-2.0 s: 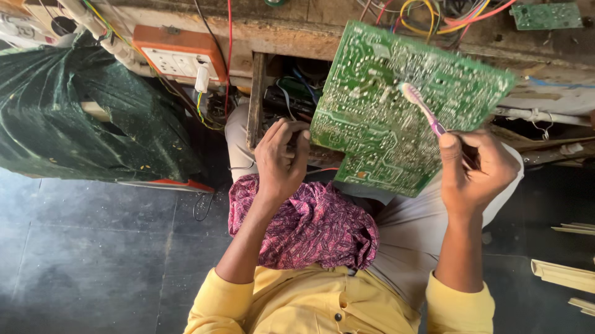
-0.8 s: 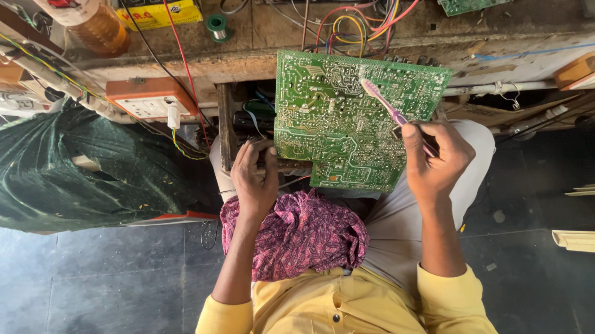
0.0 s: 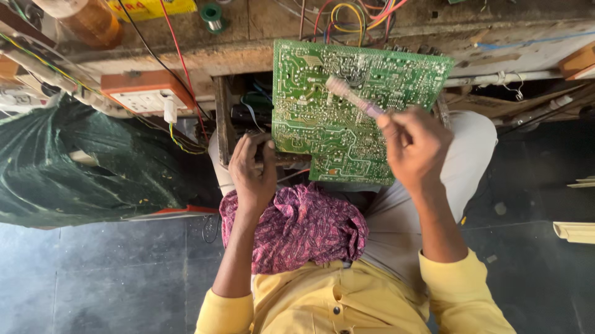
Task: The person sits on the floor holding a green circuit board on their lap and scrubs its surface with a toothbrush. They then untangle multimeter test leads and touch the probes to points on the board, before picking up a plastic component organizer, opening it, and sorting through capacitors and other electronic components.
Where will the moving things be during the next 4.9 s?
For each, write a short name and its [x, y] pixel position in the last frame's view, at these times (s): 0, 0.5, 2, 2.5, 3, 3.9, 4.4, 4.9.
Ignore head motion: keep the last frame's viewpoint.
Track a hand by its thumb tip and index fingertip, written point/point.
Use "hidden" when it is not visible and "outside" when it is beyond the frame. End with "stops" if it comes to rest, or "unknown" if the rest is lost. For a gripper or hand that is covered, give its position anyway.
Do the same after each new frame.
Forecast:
pink and purple toothbrush: [369, 109] [380, 98] [359, 131] [417, 132] [405, 134] [404, 136] [403, 135] [361, 149]
right hand: [381, 116]/[392, 122] [388, 107]/[399, 114] [372, 136]/[381, 139] [425, 144]/[426, 150] [416, 147]/[417, 150] [414, 148]/[414, 155] [415, 149]/[415, 153] [391, 155]/[390, 151]

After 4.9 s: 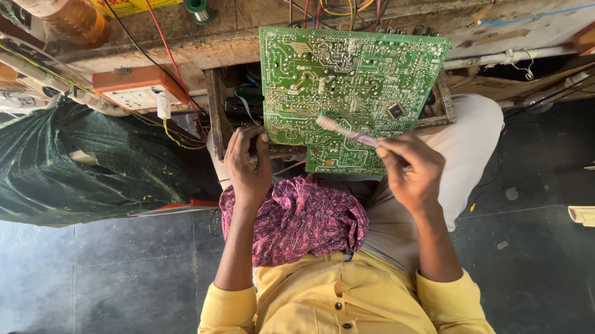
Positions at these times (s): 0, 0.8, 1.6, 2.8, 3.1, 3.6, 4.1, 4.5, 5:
pink and purple toothbrush: [361, 138] [430, 104] [397, 102] [375, 114] [375, 114] [378, 110] [401, 84] [408, 89] [420, 90]
right hand: [392, 143]/[391, 139] [436, 124]/[444, 120] [409, 123]/[416, 116] [393, 128]/[396, 121] [393, 128]/[397, 120] [395, 124]/[400, 117] [417, 104]/[424, 98] [422, 108]/[427, 102] [432, 110]/[438, 107]

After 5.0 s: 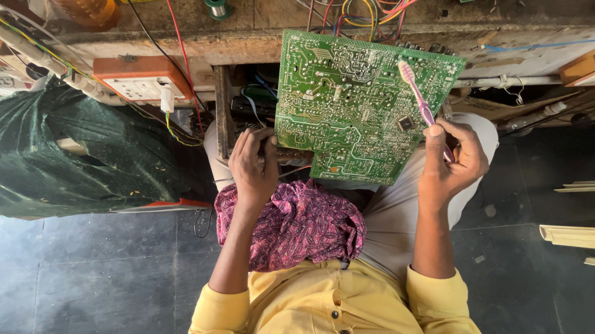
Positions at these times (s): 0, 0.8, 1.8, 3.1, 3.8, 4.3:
pink and purple toothbrush: [423, 106] [392, 108] [408, 99] [391, 92] [410, 86] [395, 83]
right hand: [434, 126]/[438, 123] [403, 124]/[409, 119] [421, 119]/[427, 116] [403, 106]/[411, 103] [422, 95]/[435, 94] [409, 93]/[421, 92]

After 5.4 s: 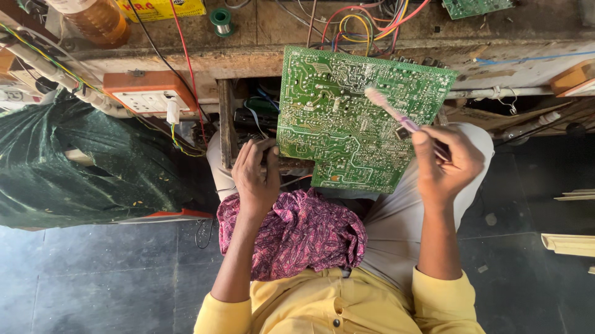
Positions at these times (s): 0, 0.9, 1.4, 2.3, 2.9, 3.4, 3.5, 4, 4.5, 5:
pink and purple toothbrush: [403, 121] [450, 129] [444, 132] [428, 137] stops
red multimeter probe with lead: hidden hidden hidden [210, 199] [222, 208] [214, 209] [216, 208] [202, 205] [194, 192] [213, 174]
black and cream multimeter probe with lead: hidden hidden hidden hidden [153, 180] [180, 201] [185, 205] [205, 221] [221, 206] [233, 177]
left hand: [272, 147]/[271, 142] [241, 135]/[235, 124] [227, 121]/[226, 111] [200, 187]/[207, 177] [179, 177]/[165, 168] [240, 212]/[243, 198] [231, 204]/[235, 187] [207, 166]/[200, 174] [160, 151]/[171, 154] [197, 154]/[206, 150]
right hand: [422, 134]/[427, 128] [440, 129]/[441, 131] [442, 131]/[440, 125] [407, 169]/[404, 170] [233, 228]/[236, 221] [265, 222]/[256, 216] [270, 221]/[259, 216] [250, 183]/[241, 151] [250, 177]/[242, 170] [243, 183]/[236, 174]

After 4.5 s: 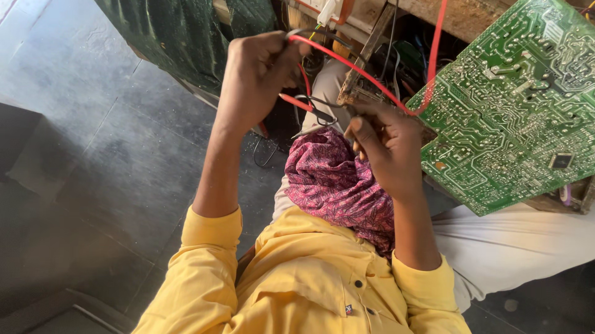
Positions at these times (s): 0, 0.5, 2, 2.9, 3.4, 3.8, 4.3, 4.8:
red multimeter probe with lead: [297, 103] [322, 97] [366, 60] [438, 225] [498, 261] [459, 202] [555, 231] [569, 239]
black and cream multimeter probe with lead: [311, 130] [337, 111] [282, 143] hidden hidden [447, 193] [526, 213] [570, 202]
left hand: [296, 46]/[301, 55] [323, 69]/[329, 71] [311, 78]/[337, 65] [341, 207]/[345, 194] [393, 241]/[405, 229] [423, 229]/[423, 217] [379, 287]/[473, 218] [403, 192]/[403, 150]
right hand: [354, 120]/[348, 110] [343, 122]/[339, 111] [344, 117]/[342, 91] [364, 262]/[340, 223] [531, 331]/[497, 221] [419, 219]/[426, 166] [507, 199]/[522, 182] [594, 250]/outside

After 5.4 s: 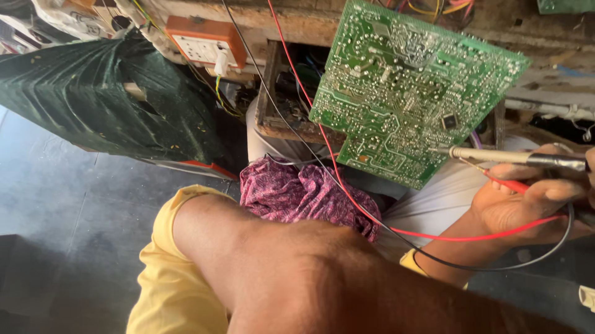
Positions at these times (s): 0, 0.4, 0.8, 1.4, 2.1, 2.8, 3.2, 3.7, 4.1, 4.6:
red multimeter probe with lead: [516, 186] [505, 201] [490, 202] [509, 195] [505, 206] [478, 147] [485, 123] [445, 117] [436, 112] [430, 106]
black and cream multimeter probe with lead: [509, 157] [497, 172] [484, 174] [502, 167] [492, 171] [338, 131] [355, 119] [361, 120] stops
left hand: outside outside outside outside [429, 200]/[455, 158] [373, 111]/[374, 95] [386, 99]/[387, 82] [386, 101]/[392, 79] [382, 100]/[397, 73] [385, 97]/[398, 73]
right hand: [560, 182]/[573, 170] [534, 202]/[527, 195] [513, 206]/[508, 201] [541, 202]/[538, 188] [531, 193]/[546, 158] [443, 129]/[462, 114] [462, 106]/[473, 88] [422, 96]/[435, 90] [418, 94]/[429, 85] [413, 91]/[426, 81]

